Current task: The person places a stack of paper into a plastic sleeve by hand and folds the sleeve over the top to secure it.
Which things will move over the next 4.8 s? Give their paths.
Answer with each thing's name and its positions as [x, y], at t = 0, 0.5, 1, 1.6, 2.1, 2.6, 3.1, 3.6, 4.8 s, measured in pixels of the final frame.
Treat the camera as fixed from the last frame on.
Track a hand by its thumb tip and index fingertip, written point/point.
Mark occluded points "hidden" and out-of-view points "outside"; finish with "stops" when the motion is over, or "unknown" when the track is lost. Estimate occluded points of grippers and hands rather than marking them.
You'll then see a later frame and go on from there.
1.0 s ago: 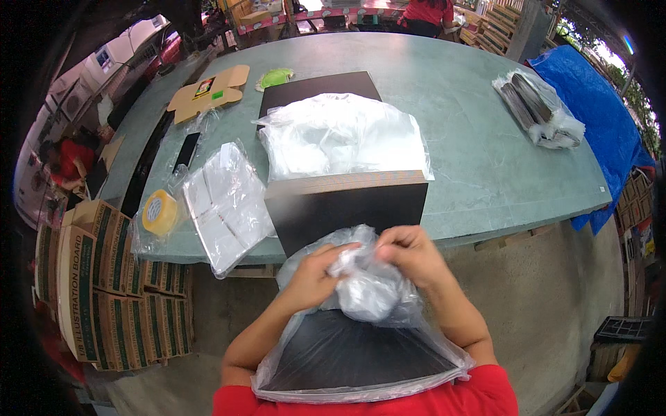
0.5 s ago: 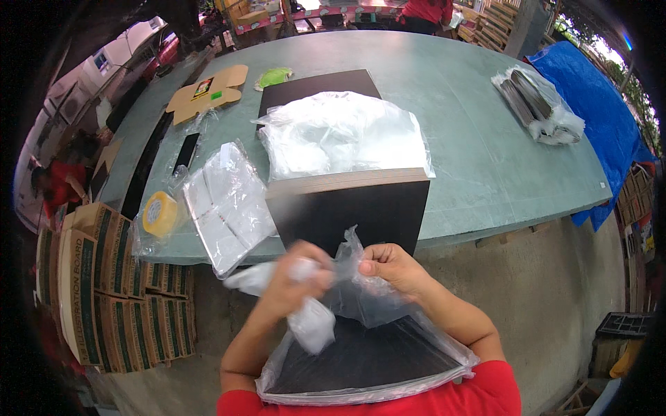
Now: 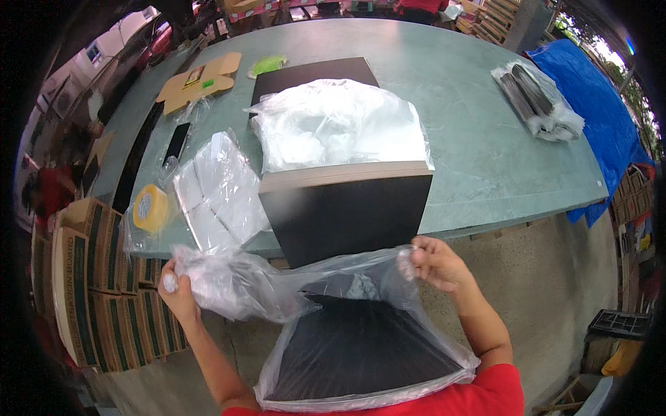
bunch of clear plastic sleeves: [234, 286] [305, 283] [289, 264] [300, 331] [268, 285] [289, 283] [249, 325] [281, 291] [273, 269]
clear plastic sleeve: hidden hidden [418, 255] [444, 388] [401, 266] [340, 230] [359, 297] [354, 313] [356, 358]
black and white paper board: [349, 216] [349, 216] [349, 216] [349, 216] [349, 216] [344, 247] [356, 309] [351, 314] [356, 351]
left hand: [187, 278]/[182, 264] [328, 263]/[322, 262] [379, 300]/[377, 285] [277, 312]/[310, 320] [325, 334]/[312, 328] [252, 237]/[261, 193] [246, 300]/[241, 289] [296, 303]/[298, 297] [260, 207]/[268, 208]
right hand: [413, 254]/[413, 250] [399, 257]/[395, 246] [402, 302]/[405, 213] [405, 344]/[402, 344] [429, 203]/[427, 194] [443, 204]/[423, 174] [447, 245]/[447, 240] [395, 290]/[391, 291] [387, 270]/[389, 261]

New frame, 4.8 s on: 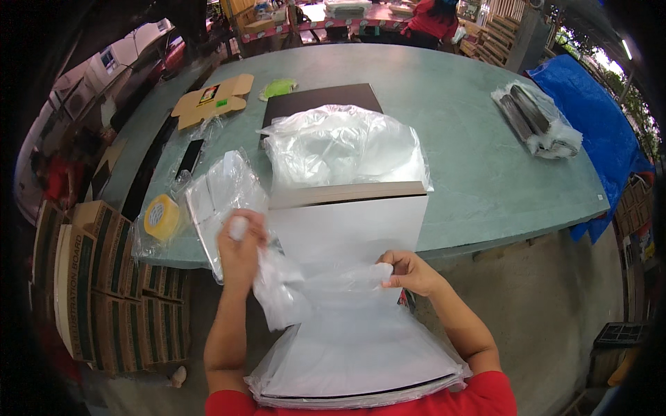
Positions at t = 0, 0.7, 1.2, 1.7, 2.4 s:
bunch of clear plastic sleeves: [276, 281] [328, 288] [307, 273] [267, 299] [324, 318]
left hand: [265, 225]/[272, 225] [332, 258]/[318, 254] [371, 290]/[362, 280] [372, 318]/[369, 295] [310, 351]/[331, 350]
right hand: [381, 284]/[383, 277] [374, 292]/[370, 269] [368, 262]/[375, 270] [408, 272]/[412, 239] [399, 343]/[383, 325]

